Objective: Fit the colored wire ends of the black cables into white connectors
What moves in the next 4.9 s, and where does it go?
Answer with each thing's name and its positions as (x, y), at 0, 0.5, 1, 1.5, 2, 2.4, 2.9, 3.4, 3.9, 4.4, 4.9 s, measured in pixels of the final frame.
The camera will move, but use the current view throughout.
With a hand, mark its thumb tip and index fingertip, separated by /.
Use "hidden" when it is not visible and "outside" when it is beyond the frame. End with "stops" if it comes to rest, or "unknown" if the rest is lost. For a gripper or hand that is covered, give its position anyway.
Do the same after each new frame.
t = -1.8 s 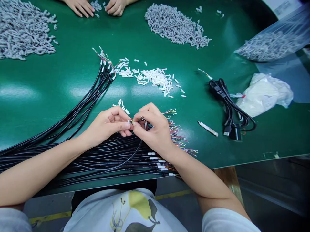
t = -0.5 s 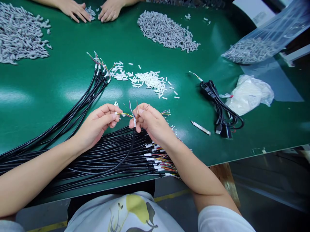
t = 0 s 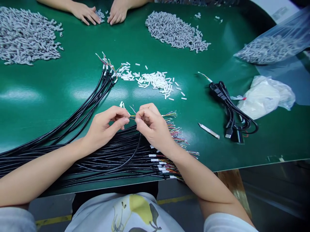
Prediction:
small white connector: (127, 118) (130, 119) (130, 120) (130, 121) (130, 120) (123, 113) (121, 111) (122, 112) (125, 116) (128, 120) (130, 121)
left hand: (129, 119)/(129, 119) (133, 120)/(132, 115) (134, 122)/(131, 118) (135, 124)/(128, 120) (134, 123)/(130, 117) (126, 113)/(127, 111) (124, 111)/(125, 109) (126, 112)/(126, 110) (130, 124)/(131, 123) (132, 121)/(132, 118) (136, 125)/(132, 119)
right hand: (137, 119)/(137, 124) (137, 123)/(137, 126) (137, 122)/(136, 126) (136, 122)/(136, 125) (134, 122)/(135, 124) (144, 107)/(144, 111) (144, 105)/(144, 109) (142, 108)/(144, 111) (135, 125)/(134, 130) (137, 123)/(136, 126) (137, 122)/(137, 127)

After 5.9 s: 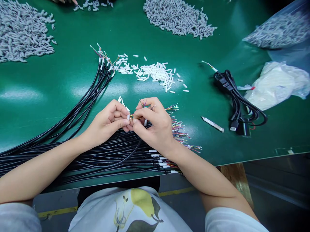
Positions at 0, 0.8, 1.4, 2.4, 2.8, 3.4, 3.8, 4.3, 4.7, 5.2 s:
small white connector: (128, 117) (129, 118) (129, 120) (122, 113) (120, 111) (125, 114) (128, 116) (128, 116) (128, 120) (121, 108)
left hand: (134, 121)/(126, 116) (135, 123)/(127, 115) (133, 123)/(127, 119) (128, 116)/(126, 111) (126, 113)/(125, 110) (131, 117)/(126, 118) (132, 119)/(130, 113) (133, 121)/(130, 115) (133, 125)/(129, 118) (125, 110)/(124, 106)
right hand: (134, 118)/(134, 124) (136, 118)/(136, 124) (135, 119)/(133, 124) (137, 104)/(141, 108) (132, 118)/(133, 119) (131, 119)/(130, 120) (135, 120)/(135, 124) (135, 119)/(135, 122) (133, 120)/(133, 124) (138, 107)/(134, 112)

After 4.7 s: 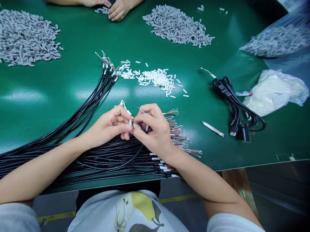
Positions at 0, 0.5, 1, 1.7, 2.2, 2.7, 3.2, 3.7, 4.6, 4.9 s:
small white connector: (130, 122) (124, 112) (127, 113) (130, 115) (131, 117) (131, 118) (130, 116) (127, 114) (125, 112) (121, 113)
left hand: (135, 128)/(131, 121) (128, 114)/(127, 109) (128, 120)/(130, 122) (133, 117)/(134, 112) (133, 119)/(134, 115) (137, 120)/(133, 118) (135, 120)/(131, 115) (130, 117)/(130, 113) (128, 113)/(129, 110) (139, 134)/(141, 114)
right hand: (135, 123)/(135, 127) (140, 111)/(136, 115) (130, 124)/(128, 129) (137, 122)/(135, 125) (139, 121)/(137, 125) (138, 121)/(136, 126) (136, 120)/(137, 121) (145, 104)/(147, 109) (144, 107)/(146, 110) (142, 110)/(144, 110)

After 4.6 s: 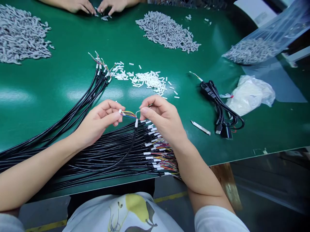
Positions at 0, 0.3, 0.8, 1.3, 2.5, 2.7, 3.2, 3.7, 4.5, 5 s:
black cable with colored wire ends: (120, 162) (118, 163) (107, 167) (104, 168) (112, 168) (113, 168) (115, 167) (116, 167) (117, 167) (120, 167)
small white connector: (120, 112) (116, 113) (120, 101) (132, 99) (139, 106) (136, 101) (138, 102) (137, 103) (122, 116) (125, 119)
left hand: (122, 113)/(124, 111) (134, 134)/(135, 114) (129, 121)/(132, 113) (127, 120)/(132, 109) (124, 112)/(122, 112) (124, 116)/(120, 114) (124, 118)/(121, 120) (121, 108)/(121, 117) (122, 121)/(123, 112) (125, 123)/(125, 115)
right hand: (138, 108)/(140, 111) (136, 110)/(138, 110) (137, 110)/(136, 110) (136, 113)/(134, 119) (126, 121)/(135, 121) (126, 120)/(124, 117) (123, 119)/(126, 120) (127, 120)/(128, 124) (125, 127)/(125, 130) (135, 124)/(135, 127)

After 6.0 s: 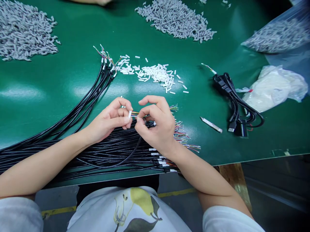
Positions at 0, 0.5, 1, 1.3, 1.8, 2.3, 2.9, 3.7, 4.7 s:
small white connector: (130, 114) (129, 113) (131, 116) (126, 110) (129, 110) (133, 110) (131, 114) (120, 101) (128, 107)
left hand: (133, 120)/(130, 110) (131, 120)/(128, 111) (133, 121)/(129, 113) (130, 113)/(127, 106) (129, 113)/(128, 113) (133, 114)/(135, 104) (134, 118)/(134, 111) (124, 106)/(125, 97) (130, 108)/(131, 104)
right hand: (140, 118)/(139, 121) (138, 118)/(136, 122) (137, 117)/(135, 121) (135, 113)/(134, 114) (134, 117)/(132, 119) (136, 118)/(134, 122) (137, 116)/(137, 122) (127, 118)/(126, 114) (132, 114)/(129, 122)

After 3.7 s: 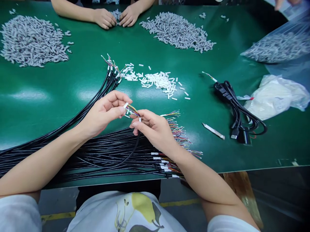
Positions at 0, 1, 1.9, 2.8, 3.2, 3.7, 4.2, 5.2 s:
black cable with colored wire ends: (124, 162) (127, 165) (127, 167) (91, 94) (87, 107) hidden hidden hidden
small white connector: (126, 106) (132, 111) (134, 113) (163, 63) (114, 54) stops
black cable with colored wire ends: hidden hidden hidden hidden hidden (94, 127) (77, 139) (124, 136)
left hand: (129, 110)/(130, 102) (135, 112)/(136, 109) (135, 117)/(140, 112) (91, 99)/(93, 92) (88, 108)/(89, 95) (87, 128)/(89, 131) (67, 141)/(70, 141) (125, 142)/(124, 146)
right hand: (131, 122)/(130, 118) (136, 118)/(133, 126) (135, 117)/(133, 126) (170, 89)/(170, 84) (156, 98)/(155, 95) (135, 139)/(131, 141) (129, 143)/(125, 141) (164, 92)/(150, 96)

